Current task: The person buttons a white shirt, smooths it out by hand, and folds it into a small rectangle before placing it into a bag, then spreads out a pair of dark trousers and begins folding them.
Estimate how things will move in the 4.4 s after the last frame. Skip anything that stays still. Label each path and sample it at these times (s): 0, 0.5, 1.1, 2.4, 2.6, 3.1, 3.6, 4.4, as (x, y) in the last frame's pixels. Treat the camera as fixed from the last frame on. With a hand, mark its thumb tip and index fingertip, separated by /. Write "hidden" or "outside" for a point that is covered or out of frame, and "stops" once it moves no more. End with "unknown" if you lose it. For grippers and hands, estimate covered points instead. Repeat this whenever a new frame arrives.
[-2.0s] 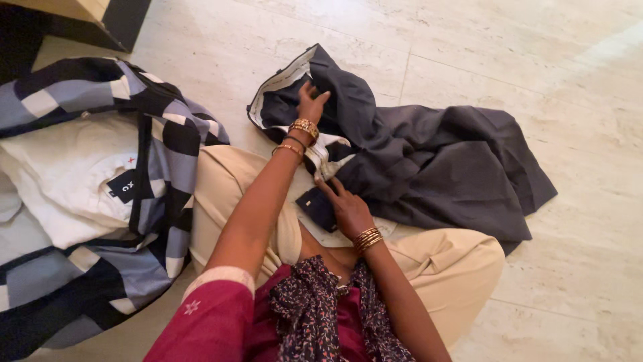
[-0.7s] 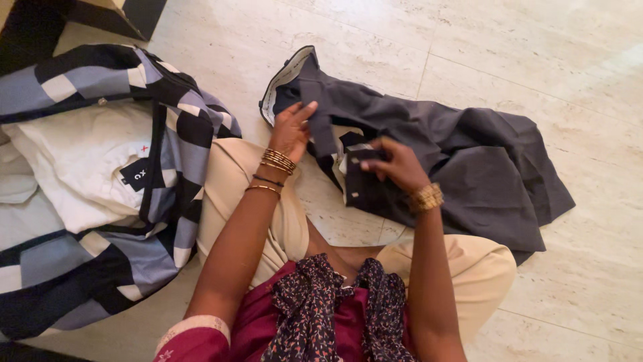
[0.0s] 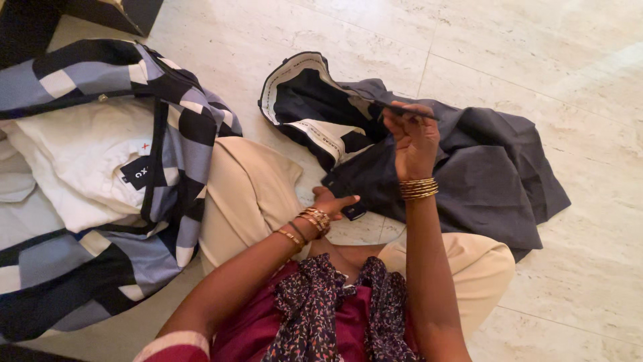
dark gray trousers: (442, 156) (410, 152) (433, 134) (433, 150) (433, 151) (432, 152) (433, 153) (432, 147)
left hand: (354, 194)/(320, 189) (355, 131)/(358, 127) (359, 150)/(360, 142) (367, 152)/(361, 135) (367, 148)/(361, 138) (369, 150)/(369, 143) (371, 155)/(371, 150) (372, 159)/(366, 138)
right hand: (411, 115)/(409, 111) (417, 151)/(423, 127) (410, 146)/(417, 140) (392, 144)/(396, 138) (386, 145)/(391, 140) (381, 148)/(386, 138) (379, 149)/(387, 131) (385, 156)/(387, 147)

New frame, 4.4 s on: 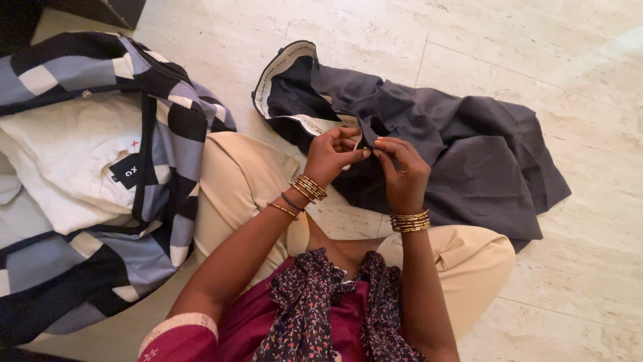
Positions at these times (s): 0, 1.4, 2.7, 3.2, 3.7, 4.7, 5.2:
dark gray trousers: (427, 141) (427, 145) (417, 131) (418, 139) (411, 135) (407, 132) (388, 139)
left hand: (366, 154)/(360, 132) (354, 148)/(352, 138) (333, 12)/(336, 25) (337, 104)/(317, 88) (334, 91)/(321, 94) (267, 111)/(272, 104) (235, 97)/(215, 94)
right hand: (379, 150)/(381, 142) (365, 147)/(368, 143) (423, 196)/(466, 166) (421, 216)/(439, 177) (453, 212)/(468, 182) (546, 229)/(546, 219) (499, 243)/(515, 223)

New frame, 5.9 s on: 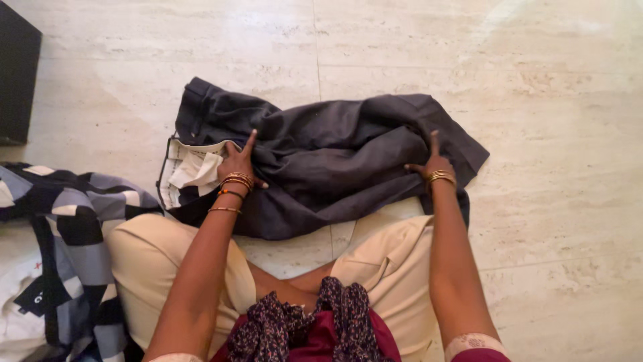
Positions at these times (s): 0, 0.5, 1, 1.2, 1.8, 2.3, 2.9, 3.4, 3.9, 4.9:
dark gray trousers: (321, 161) (299, 164) (299, 49) (295, 81) (299, 109) (287, 112) (282, 101) (288, 109) (303, 115) (299, 117)
left hand: (265, 183)/(250, 132) (230, 150)/(234, 138) (132, 34)/(111, 25) (149, 133)/(148, 130) (242, 198)/(236, 174) (258, 172)/(251, 151) (276, 189)/(257, 155) (270, 178)/(253, 145) (271, 212)/(269, 182) (254, 180)/(234, 145)
right hand: (408, 168)/(439, 134) (393, 161)/(388, 144) (460, 83)/(494, 46) (471, 130)/(465, 126) (441, 152)/(447, 161) (337, 166)/(333, 149) (287, 189)/(285, 159) (443, 140)/(444, 129) (453, 167)/(472, 170) (339, 143)/(345, 121)

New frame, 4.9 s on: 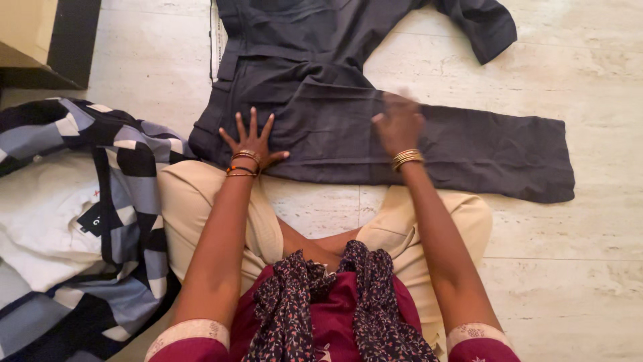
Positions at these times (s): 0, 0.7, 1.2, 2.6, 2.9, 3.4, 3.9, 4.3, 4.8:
dark gray trousers: (342, 90) (338, 88) (341, 94) (345, 96) (342, 96) (341, 99) (341, 98) (342, 96) (368, 102)
left hand: (289, 152)/(271, 114) (286, 153)/(269, 116) (285, 147)/(269, 116) (328, 160)/(331, 142) (323, 163)/(321, 159) (366, 142)/(369, 134) (376, 143)/(370, 141) (379, 126)/(380, 129) (381, 80)/(380, 68)
right hand: (380, 122)/(390, 99) (490, 128)/(491, 113) (507, 164)/(507, 157) (521, 186)/(555, 184) (533, 209)/(536, 210) (459, 157)/(465, 138) (465, 166)/(467, 171) (505, 174)/(524, 168) (538, 198)/(561, 204)

